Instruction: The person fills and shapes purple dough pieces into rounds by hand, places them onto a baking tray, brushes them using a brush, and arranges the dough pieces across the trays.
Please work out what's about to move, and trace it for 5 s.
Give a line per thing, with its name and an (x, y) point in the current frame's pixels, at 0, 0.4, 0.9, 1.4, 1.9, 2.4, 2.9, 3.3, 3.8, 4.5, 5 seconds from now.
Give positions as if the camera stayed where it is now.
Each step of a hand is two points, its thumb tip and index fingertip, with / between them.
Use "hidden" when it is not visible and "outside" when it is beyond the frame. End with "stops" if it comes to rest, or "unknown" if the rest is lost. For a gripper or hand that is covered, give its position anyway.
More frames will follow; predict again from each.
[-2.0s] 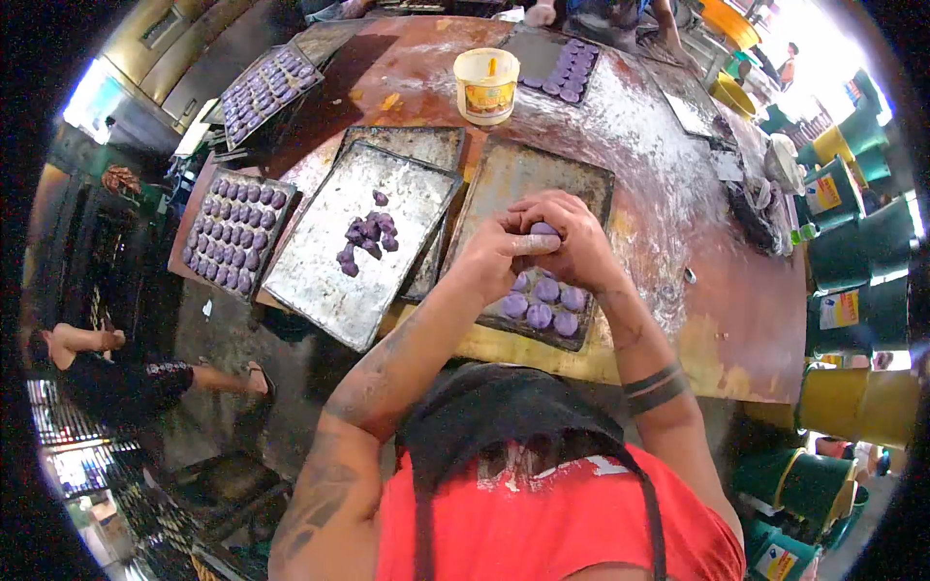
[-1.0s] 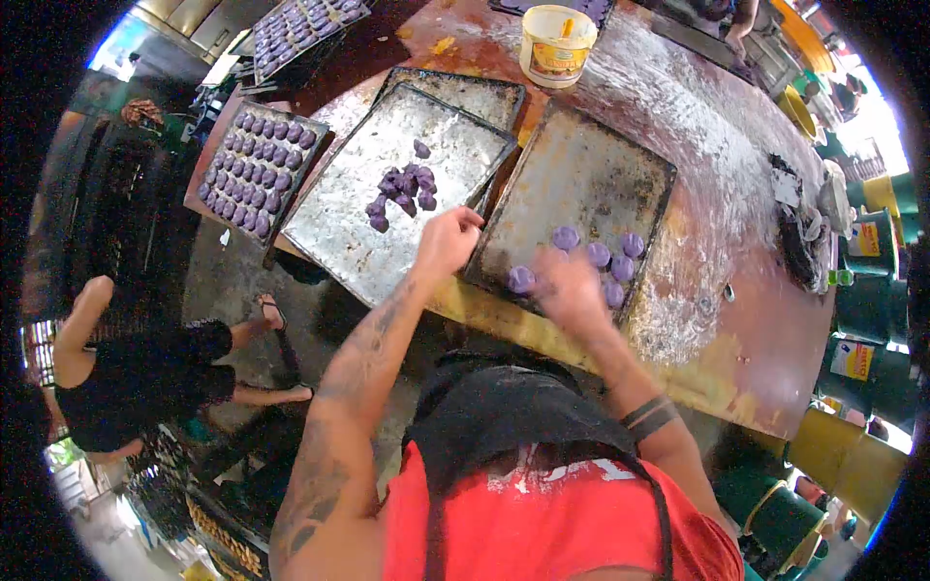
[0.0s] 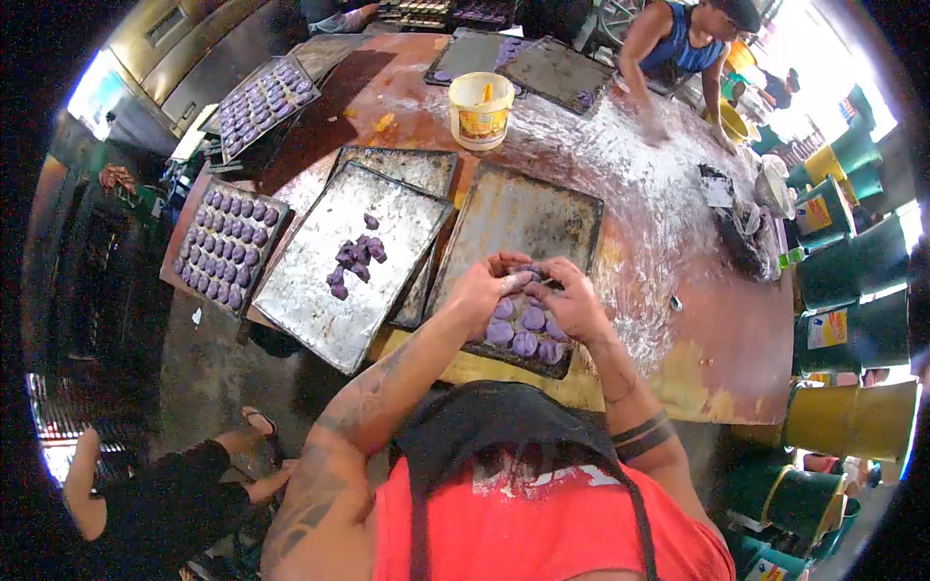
purple dough round: (527, 272) (545, 247) (521, 280) (448, 318) stops
purple dough round: hidden hidden hidden hidden hidden hidden (433, 268) (462, 260) (494, 239) (478, 256) (477, 281)
left hand: (524, 270)/(528, 257) (524, 265)/(522, 245) (520, 277)/(524, 270) (434, 327)/(426, 317) (375, 256)/(374, 250) (374, 249)/(371, 241) (431, 268)/(430, 258) (451, 260)/(453, 249) (487, 258)/(480, 235) (478, 264)/(479, 255) (374, 276)/(365, 263)
right hand: (534, 289)/(532, 267) (547, 252)/(551, 241) (501, 293)/(507, 266) (450, 307)/(455, 300) (476, 305)/(479, 283) (664, 303)/(668, 294) (487, 260)/(489, 247) (456, 267)/(460, 246) (500, 244)/(505, 229) (477, 275)/(484, 252) (468, 327)/(475, 293)

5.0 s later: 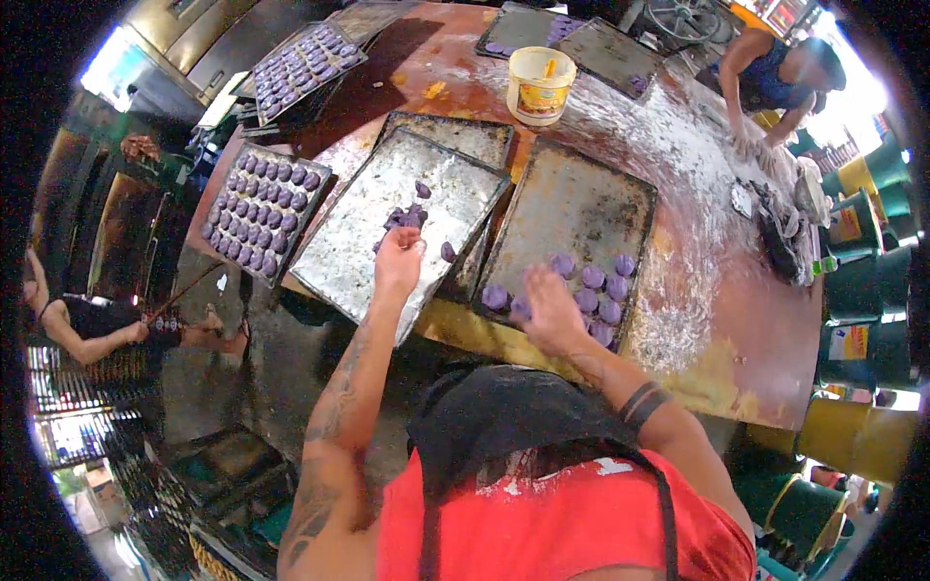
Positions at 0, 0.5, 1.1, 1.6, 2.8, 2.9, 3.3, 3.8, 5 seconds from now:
purple dough round: (536, 259) (531, 280) stops
purple dough piece: hidden (497, 253) (491, 290) (489, 289) (474, 288) (471, 289) (480, 289) (475, 291) (414, 283)
left hand: (428, 246)/(418, 232) (499, 261)/(499, 245) (495, 293)/(495, 282) (490, 294)/(489, 284) (475, 291)/(476, 281) (469, 291)/(469, 282) (481, 294)/(482, 284) (472, 295)/(472, 286) (410, 286)/(413, 277)
right hand: (523, 306)/(532, 270) (602, 296)/(601, 294) (598, 284)/(620, 258) (549, 302)/(568, 262) (574, 264)/(574, 258) (579, 261)/(580, 252) (569, 286)/(573, 276) (555, 291)/(566, 260) (518, 311)/(550, 280)

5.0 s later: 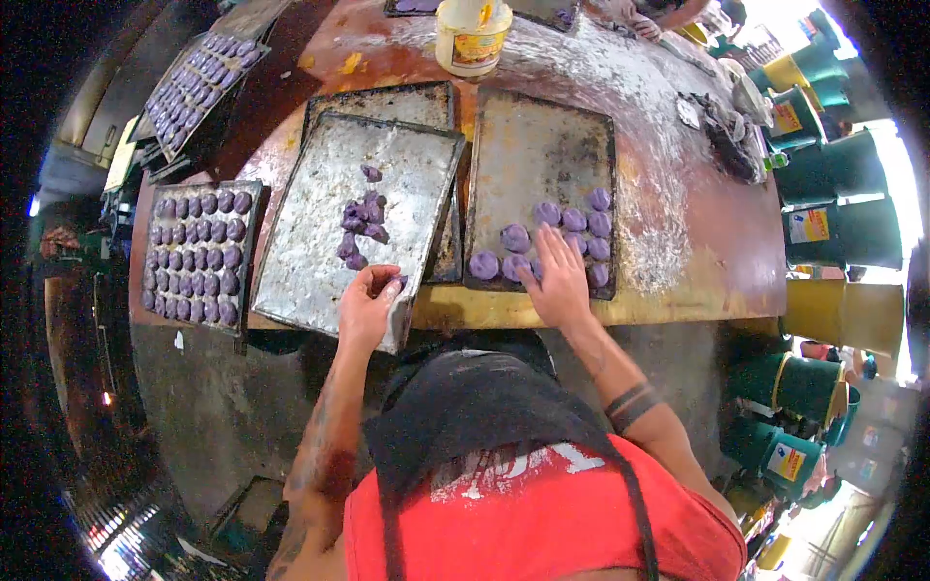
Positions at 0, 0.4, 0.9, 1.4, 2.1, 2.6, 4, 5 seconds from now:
purple dough round: (514, 237) (514, 237) (514, 237) (514, 237) (514, 237) hidden (493, 225) (481, 236)
purple dough piece: (400, 279) (410, 264) (399, 274) (391, 290) (435, 284) (444, 292) (442, 283) (470, 270)
left hand: (397, 283)/(396, 272) (406, 266)/(408, 254) (395, 278)/(396, 265) (387, 292)/(387, 282) (434, 287)/(430, 278) (443, 294)/(440, 286) (438, 288)/(436, 278) (471, 274)/(469, 263)
right hand: (516, 275)/(539, 234) (556, 298)/(575, 268) (572, 261)/(602, 243) (574, 236)/(596, 216) (539, 247)/(553, 206) (514, 276)/(511, 236) (496, 222)/(493, 209) (580, 196)/(585, 185)

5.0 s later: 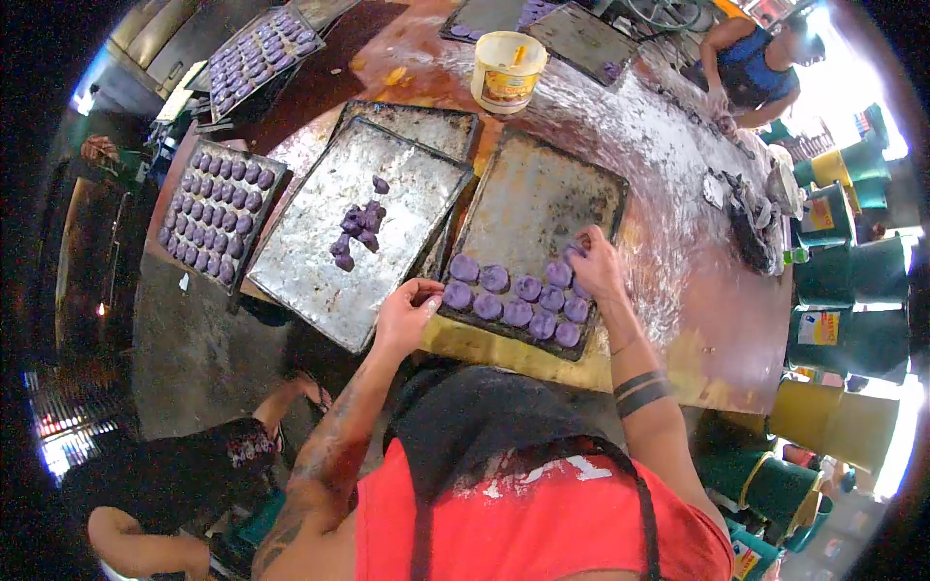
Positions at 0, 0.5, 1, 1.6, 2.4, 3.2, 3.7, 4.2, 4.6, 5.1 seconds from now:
purple dough round: (575, 253) (555, 257) (533, 262) stops
left hand: (437, 300)/(439, 290) (432, 305)/(435, 296) (440, 305)/(442, 298) (450, 295)/(453, 286) (469, 297)/(472, 290) (460, 298)/(462, 292) (469, 298)/(470, 289) (454, 297)/(457, 290) (446, 300)/(448, 291) (425, 300)/(426, 292)
right hand: (571, 251)/(579, 242) (520, 286)/(530, 253) (508, 323)/(522, 280) (511, 330)/(528, 292) (547, 298)/(572, 272) (551, 367)/(568, 341) (553, 336)/(577, 306) (515, 350)/(523, 315) (492, 347)/(492, 311) (476, 347)/(477, 306)

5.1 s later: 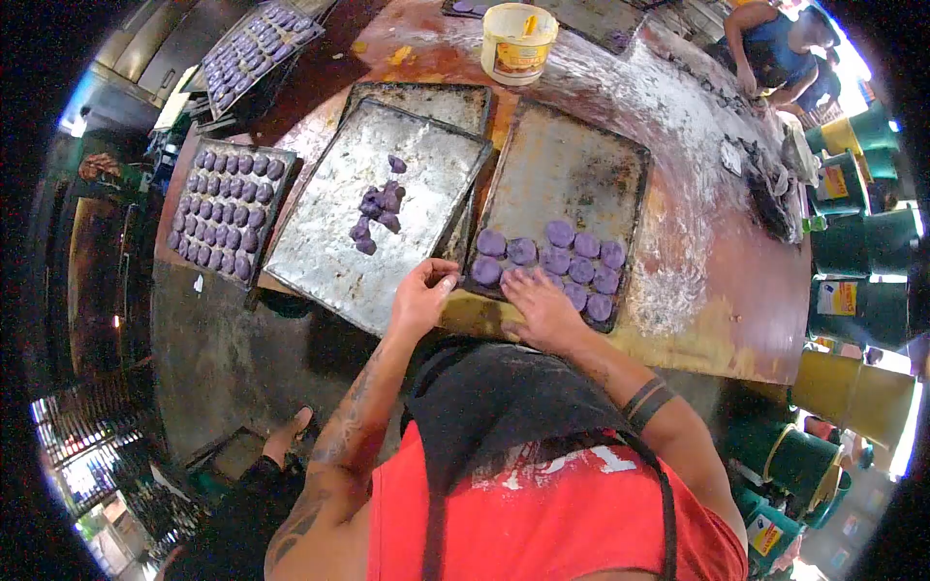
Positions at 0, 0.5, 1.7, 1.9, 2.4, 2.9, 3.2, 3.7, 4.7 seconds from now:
purple dough piece: (453, 276) (434, 276) (373, 196) (341, 169) (396, 162) stops
purple dough round: hidden hidden hidden hidden hidden (485, 230) (530, 236) (488, 320) (547, 257)
left hand: (454, 279)/(454, 270) (433, 279)/(431, 271) (360, 209)/(362, 203) (335, 176)/(333, 171) (407, 194)/(402, 185) (493, 242)/(491, 232) (537, 237)/(537, 234) (499, 312)/(489, 301) (555, 264)/(555, 254)
right hand: (508, 323)/(506, 281) (483, 299)/(482, 251) (567, 274)/(562, 264) (594, 287)/(592, 277) (598, 274)/(594, 267) (556, 259)/(559, 241) (566, 244)/(569, 220) (609, 127)/(607, 117) (691, 216)/(693, 209)

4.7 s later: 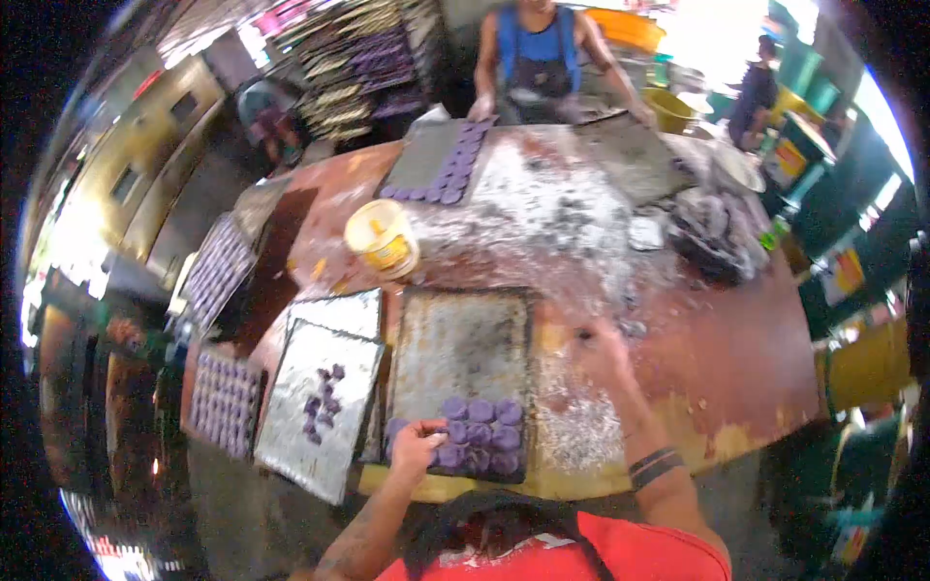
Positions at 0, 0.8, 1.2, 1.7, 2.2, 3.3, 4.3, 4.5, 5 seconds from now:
purple dough round: (440, 431) (426, 389) (402, 380) (429, 387) (432, 401) (429, 404) hidden hidden hidden
purple dough round: hidden hidden hidden hidden hidden (329, 398) (358, 417) (386, 410) (383, 390)
left hand: (444, 437)/(443, 428) (417, 395)/(422, 382) (395, 377)/(400, 364) (413, 401)/(424, 395) (389, 420)/(365, 390) (331, 401)/(326, 394) (364, 419)/(366, 406) (382, 411)/(384, 396) (379, 395)/(379, 381)
right hand: (579, 341)/(581, 332) (426, 392)/(430, 382) (410, 396)/(403, 379) (418, 402)/(415, 383) (429, 401)/(437, 391) (451, 390)/(455, 390) (366, 427)/(353, 412) (389, 420)/(392, 399) (394, 405)/(383, 385)

